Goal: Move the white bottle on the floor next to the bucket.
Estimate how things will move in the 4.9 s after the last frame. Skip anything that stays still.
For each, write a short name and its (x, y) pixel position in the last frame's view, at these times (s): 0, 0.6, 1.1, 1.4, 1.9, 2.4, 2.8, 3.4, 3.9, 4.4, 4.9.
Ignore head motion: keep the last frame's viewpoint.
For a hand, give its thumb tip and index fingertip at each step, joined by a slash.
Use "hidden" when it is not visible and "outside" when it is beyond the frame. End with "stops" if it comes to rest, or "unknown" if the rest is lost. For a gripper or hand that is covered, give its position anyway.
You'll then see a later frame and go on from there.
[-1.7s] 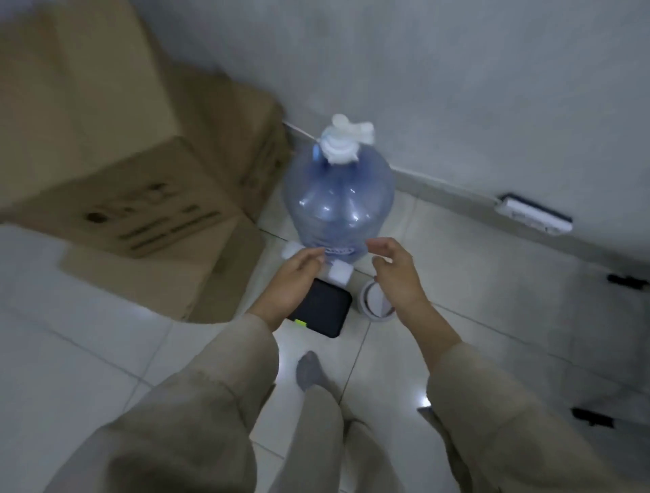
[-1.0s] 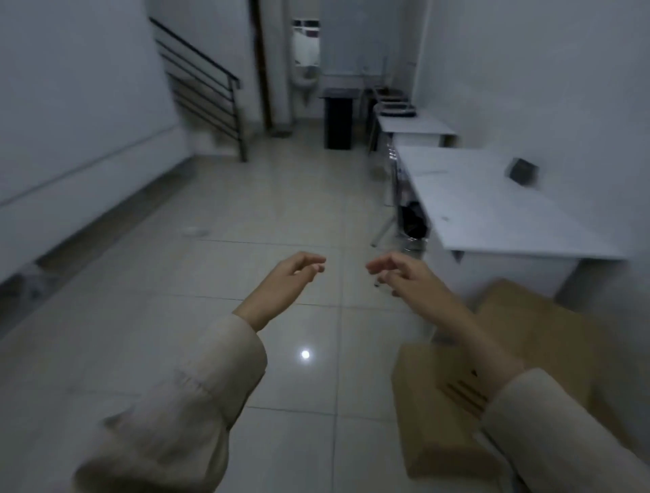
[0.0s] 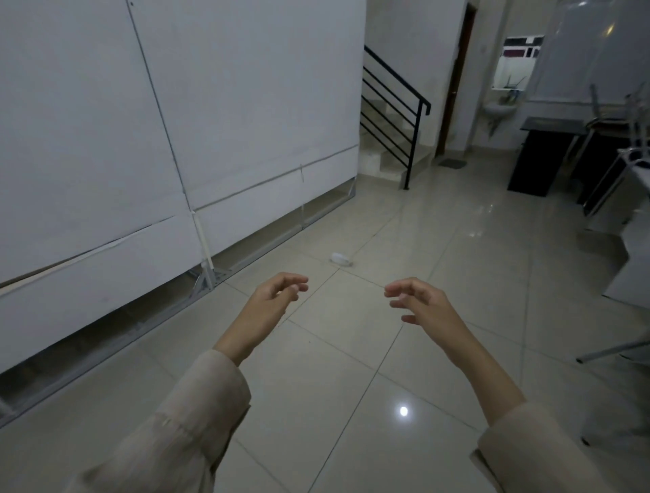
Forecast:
white pump bottle: (341, 260) (341, 260) (341, 260) (341, 260) (341, 260) (341, 260) (341, 260) (355, 237) (380, 164) (410, 157) (399, 180)
left hand: (298, 280)/(313, 275) (329, 207)/(336, 205) (339, 176)/(344, 176) (347, 170)/(351, 168) (347, 176)/(351, 175) (344, 219)/(347, 217) (339, 264)/(344, 256) (356, 235)/(351, 233) (379, 154)/(380, 159) (410, 149)/(417, 157) (399, 168)/(420, 180)
right hand: (402, 292)/(387, 289) (390, 215)/(381, 213) (382, 183)/(375, 180) (384, 174)/(379, 171) (376, 178)/(371, 177) (365, 228)/(362, 223) (354, 263)/(355, 261) (364, 229)/(367, 229) (382, 158)/(384, 159) (409, 149)/(418, 154) (394, 171)/(407, 180)

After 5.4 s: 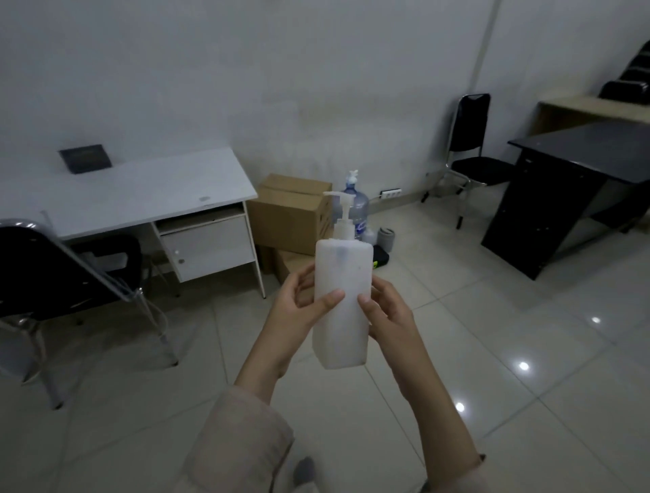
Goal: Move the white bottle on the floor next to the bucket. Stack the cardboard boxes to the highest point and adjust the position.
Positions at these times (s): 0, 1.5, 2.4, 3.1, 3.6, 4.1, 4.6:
white pump bottle: (342, 302) (384, 130) (390, 131) (374, 196) (369, 210) (370, 202) (370, 191)
left hand: (343, 281)/(320, 251) (384, 147)/(378, 133) (385, 147)/(383, 142) (370, 196)/(363, 195) (367, 200)/(363, 197) (370, 198)/(364, 197) (357, 199)/(359, 197)
right hand: (359, 284)/(356, 265) (387, 114)/(386, 113) (390, 133)/(388, 133) (377, 201)/(376, 202) (373, 215)/(372, 217) (373, 206)/(371, 207) (371, 201)/(370, 199)

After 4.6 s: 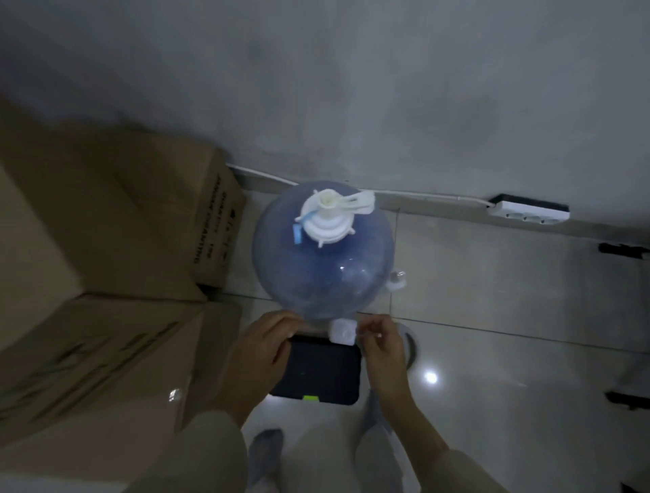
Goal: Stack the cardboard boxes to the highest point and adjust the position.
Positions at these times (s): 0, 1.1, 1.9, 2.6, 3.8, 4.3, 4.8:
printed cardboard box: (56, 295) outside outside outside hidden hidden hidden
plain taped cardboard box: (132, 417) (132, 417) (132, 417) (132, 417) (119, 370) (80, 383) outside
left hand: (271, 338)/(296, 324) outside (6, 170)/outside outside (32, 354)/outside outside unknown
right hand: (356, 336)/(351, 331) outside/(69, 141) (40, 143)/(96, 118) (39, 151)/(86, 164) (159, 367)/(189, 356) (103, 394)/(163, 357) unknown

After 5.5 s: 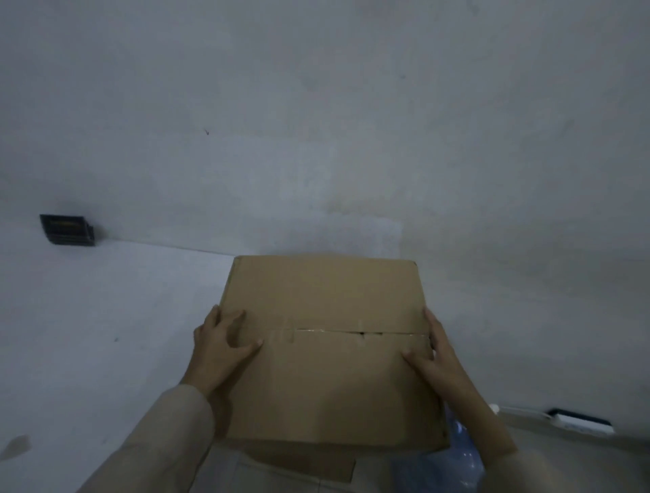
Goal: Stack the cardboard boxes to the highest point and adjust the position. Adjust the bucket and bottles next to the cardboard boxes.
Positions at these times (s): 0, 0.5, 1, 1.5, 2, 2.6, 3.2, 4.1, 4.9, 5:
plain taped cardboard box: (330, 346) (325, 324) (324, 314) (316, 308) (304, 309) (336, 302) stops
blue water jug: (442, 462) (442, 462) (442, 462) (442, 462) (442, 462) (442, 462) (442, 462) (443, 469) (404, 431) (403, 430)
left hand: (260, 341)/(241, 309) (271, 282)/(261, 263) (271, 268)/(264, 255) (270, 297)/(265, 278) (289, 382)/(285, 350) (337, 451)/(342, 427) outside/(436, 487) outside/(427, 453) (400, 458)/(377, 433) (404, 463)/(381, 440)
right hand: (405, 353)/(420, 312) (371, 291)/(379, 277) (365, 281)/(373, 269) (366, 299)/(373, 286) (402, 361)/(395, 342) (462, 466)/(450, 458) outside (464, 478)/(491, 471) (414, 467)/(439, 445) (424, 469)/(440, 446)

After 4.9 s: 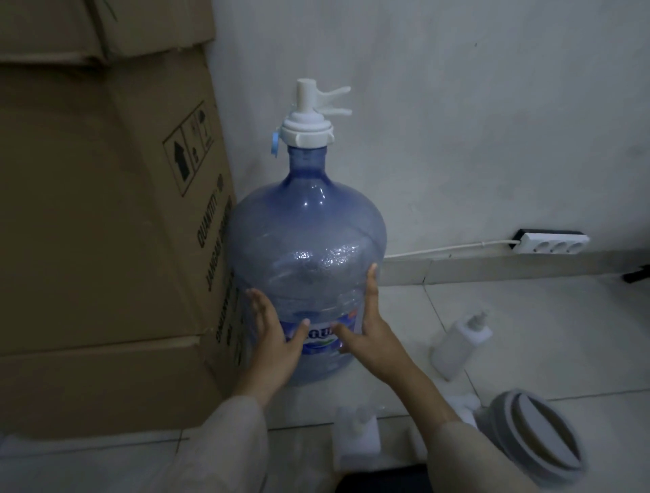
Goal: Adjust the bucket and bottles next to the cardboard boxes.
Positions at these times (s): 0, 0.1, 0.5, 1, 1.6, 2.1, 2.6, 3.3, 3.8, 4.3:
white pump bottle with orange liquid: (355, 439) (355, 439) (355, 439) (356, 420) (296, 443) (68, 492) outside outside outside outside
white pump bottle: (442, 427) (442, 427) (442, 427) (442, 427) (416, 416) (174, 462) (18, 445) outside stops
blue water jug: (307, 269) (306, 268) (303, 293) stops
left hand: (306, 320)/(252, 287) (315, 328)/(261, 295) (332, 418)/(309, 360) (377, 471)/(351, 393) (305, 469)/(292, 413) outside/(14, 472) outside outside outside/(67, 477) (291, 403)/(298, 399)
right hand: (334, 322)/(375, 263) (352, 322)/(376, 263) (379, 373)/(363, 357) (437, 405)/(436, 369) (396, 433)/(418, 392) outside/(151, 450) outside outside (119, 460)/(110, 457) (366, 395)/(353, 389)

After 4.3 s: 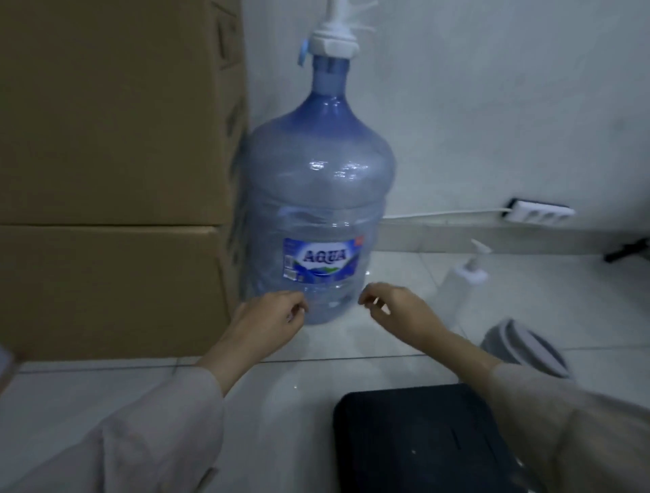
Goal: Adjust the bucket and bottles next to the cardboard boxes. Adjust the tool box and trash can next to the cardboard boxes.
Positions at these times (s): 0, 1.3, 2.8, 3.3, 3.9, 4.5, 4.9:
white pump bottle: (457, 292) (325, 321) outside outside stops
black tool box with green latch: (421, 442) (421, 442) hidden hidden (418, 448) (410, 450) (338, 437)
left hand: (302, 304)/(308, 304) (325, 323)/(309, 268) outside (63, 442)/(63, 437) (376, 468)/(353, 381) (377, 419)/(336, 391) (294, 401)/(264, 390)
right hand: (373, 307)/(360, 303) (321, 265)/(319, 266) outside (74, 398)/(63, 403) (427, 429)/(423, 406) (437, 424)/(481, 415) (366, 401)/(400, 394)

